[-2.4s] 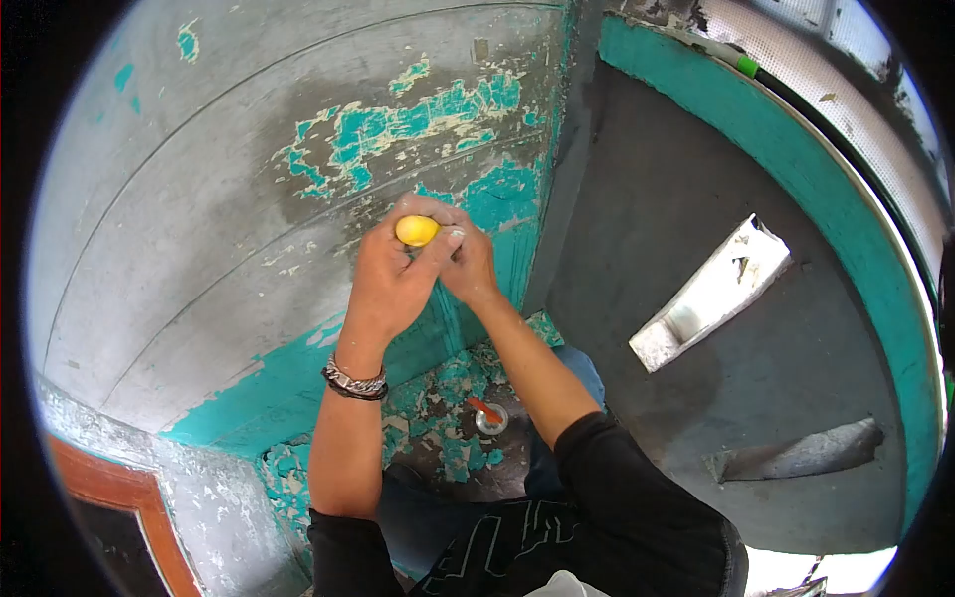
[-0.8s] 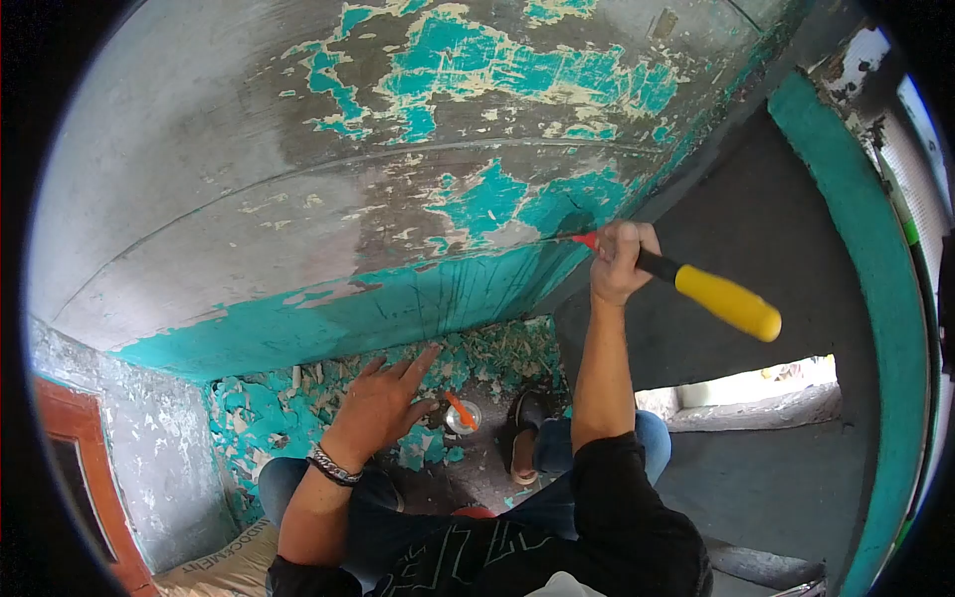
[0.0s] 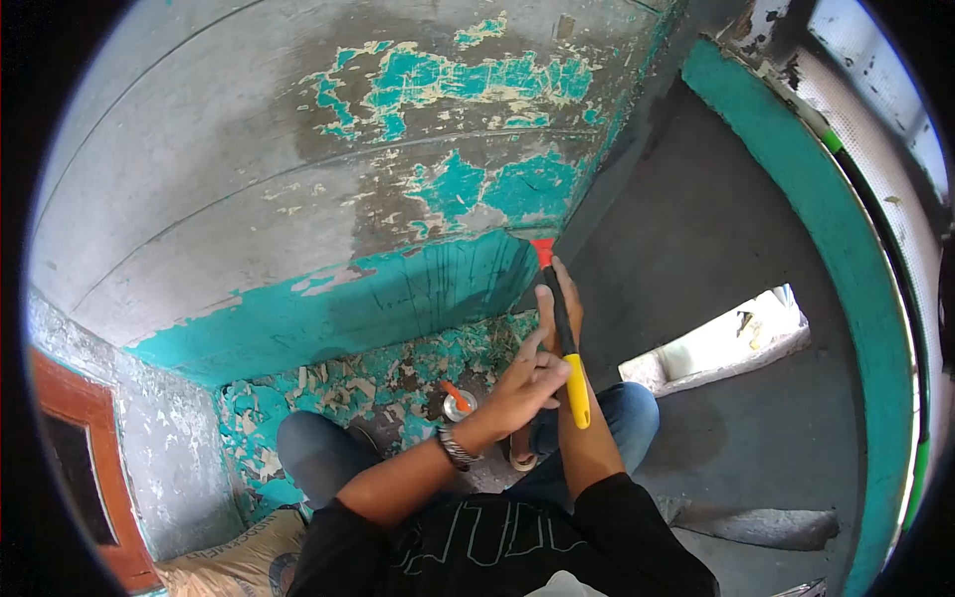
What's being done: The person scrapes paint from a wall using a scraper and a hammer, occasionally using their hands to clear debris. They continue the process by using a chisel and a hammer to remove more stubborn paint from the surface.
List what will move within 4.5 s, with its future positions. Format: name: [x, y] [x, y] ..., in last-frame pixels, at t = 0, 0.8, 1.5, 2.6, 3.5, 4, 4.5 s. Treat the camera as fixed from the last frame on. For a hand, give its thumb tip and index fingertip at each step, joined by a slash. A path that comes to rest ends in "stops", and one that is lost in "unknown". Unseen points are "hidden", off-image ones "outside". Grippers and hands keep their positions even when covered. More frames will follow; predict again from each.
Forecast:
long paint scraper with yellow and black handle and red neck: [563, 325] [491, 328] [515, 318] [516, 321] [478, 341] [419, 363] [421, 362]
left hand: [565, 368]/[547, 334] [469, 383]/[464, 348] [489, 363]/[488, 332] [489, 374]/[492, 373] [469, 398]/[453, 371] [436, 405]/[431, 399] [447, 420]/[443, 391]
right hand: [542, 284]/[556, 258] [511, 280]/[511, 278] [554, 270]/[548, 263] [553, 278]/[541, 269] [500, 281]/[490, 281] [406, 313]/[404, 310] [393, 306]/[388, 279]

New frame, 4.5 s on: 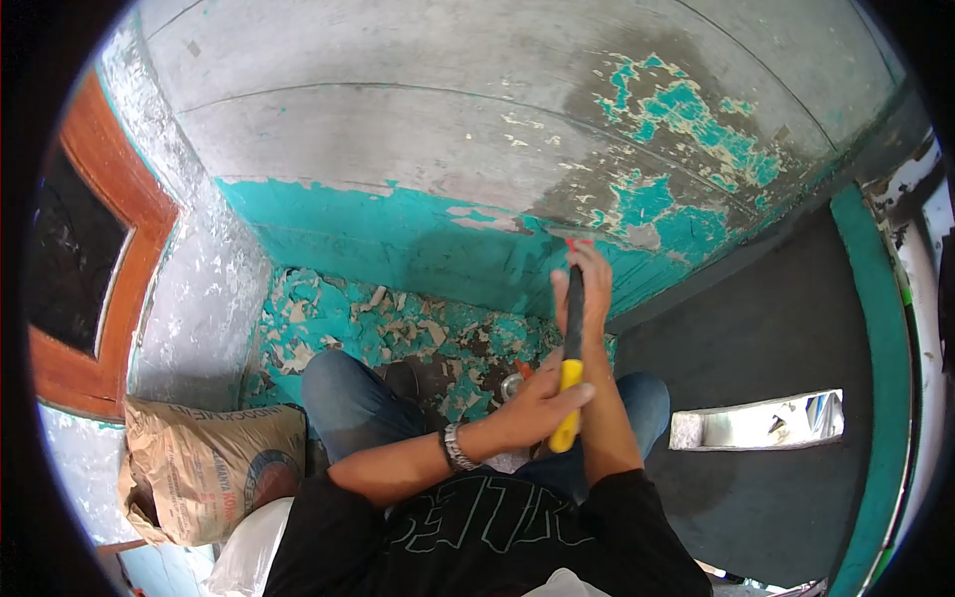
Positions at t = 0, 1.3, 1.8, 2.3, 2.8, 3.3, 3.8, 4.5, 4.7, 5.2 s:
long paint scraper with yellow and black handle and red neck: [575, 328] [602, 259] [583, 257] [569, 257] [599, 355] [615, 369] [719, 344] [666, 253] [673, 221] [719, 241]
left hand: [589, 385]/[585, 360] [628, 338]/[622, 262] [607, 326]/[600, 256] [590, 338]/[589, 273] [597, 425]/[613, 390] [609, 416]/[628, 391] [600, 391]/[606, 356] [673, 283]/[657, 192] [722, 249]/[727, 207] [772, 243]/[769, 233]
right hand: [560, 271]/[571, 246] [573, 227]/[576, 223] [554, 224]/[555, 217] [549, 221]/[552, 215] [587, 313]/[619, 298] [617, 319]/[638, 305] [716, 305]/[699, 306] [651, 234]/[653, 234] [646, 234]/[647, 230] [676, 223]/[680, 228]

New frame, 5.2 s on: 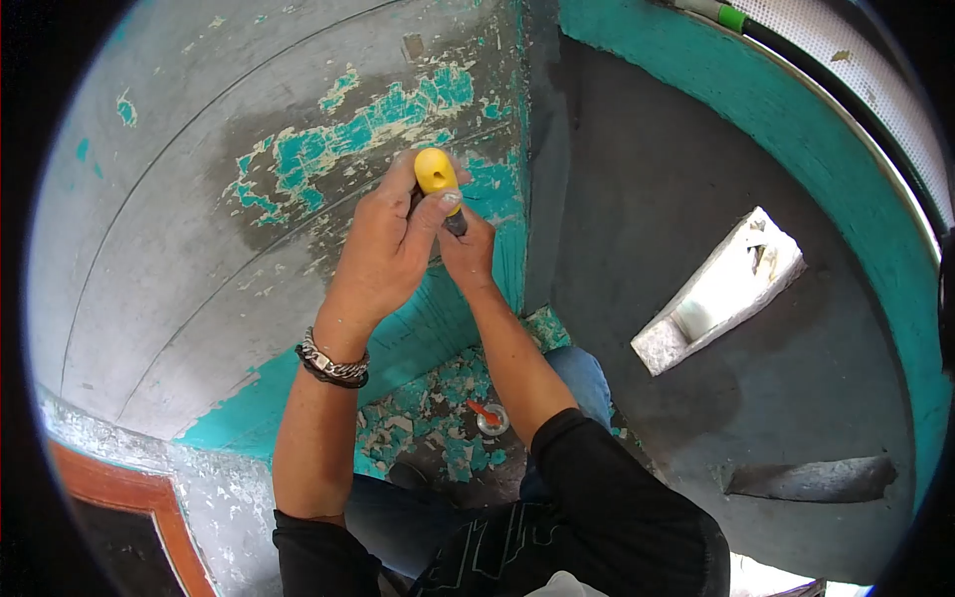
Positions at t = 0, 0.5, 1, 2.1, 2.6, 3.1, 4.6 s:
long paint scraper with yellow and black handle and red neck: [449, 209] [455, 204] [487, 208] [544, 201] [529, 199] [540, 191] [522, 321]
left hand: [439, 184]/[443, 169] [455, 181]/[458, 170] [501, 188]/[506, 178] [430, 401]/[410, 348] [425, 416]/[406, 361] [431, 401]/[415, 349] [535, 392]/[510, 350]
right hand: [430, 217]/[441, 215] [434, 211]/[446, 215] [455, 211]/[462, 211] [497, 188]/[494, 208] [487, 188]/[487, 206] [496, 186]/[494, 201] [526, 285]/[527, 250]

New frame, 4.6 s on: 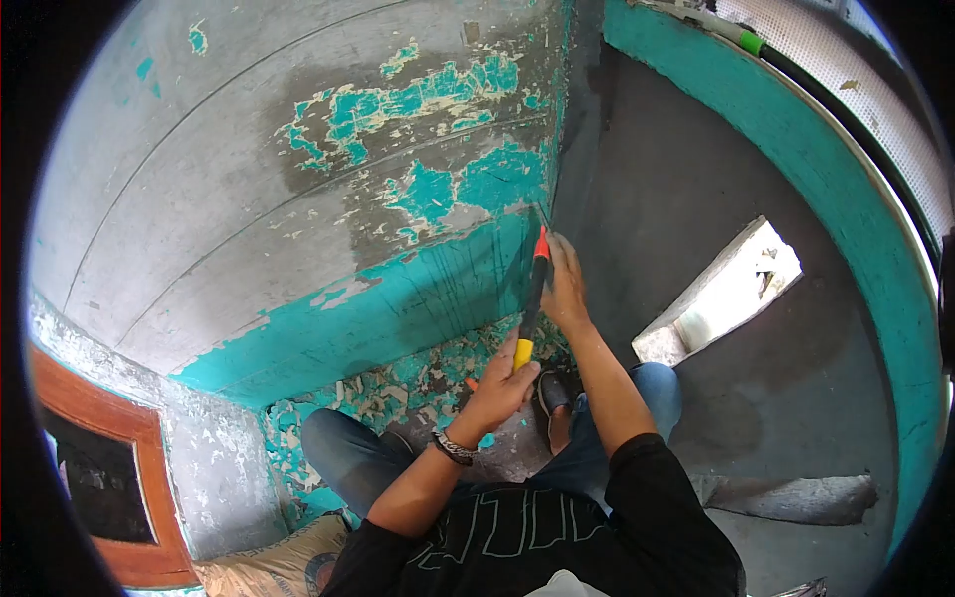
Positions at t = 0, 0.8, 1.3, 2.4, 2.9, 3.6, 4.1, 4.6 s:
long paint scraper with yellow and black handle and red neck: [533, 298] [597, 265] [600, 264] [576, 263] [506, 290] [425, 329] [402, 342] [357, 347]
left hand: [536, 365]/[517, 324] [588, 381]/[574, 328] [458, 378]/[451, 347] [457, 397]/[450, 351] [432, 372]/[426, 342] [330, 341]/[351, 330] [322, 349]/[335, 333] [303, 387]/[306, 370]
right hand: [541, 267]/[547, 234] [532, 228]/[529, 223] [551, 221]/[549, 220] [516, 226]/[514, 227] [445, 252]/[444, 256] [370, 287]/[375, 282] [347, 295]/[357, 290] [289, 344]/[290, 340]

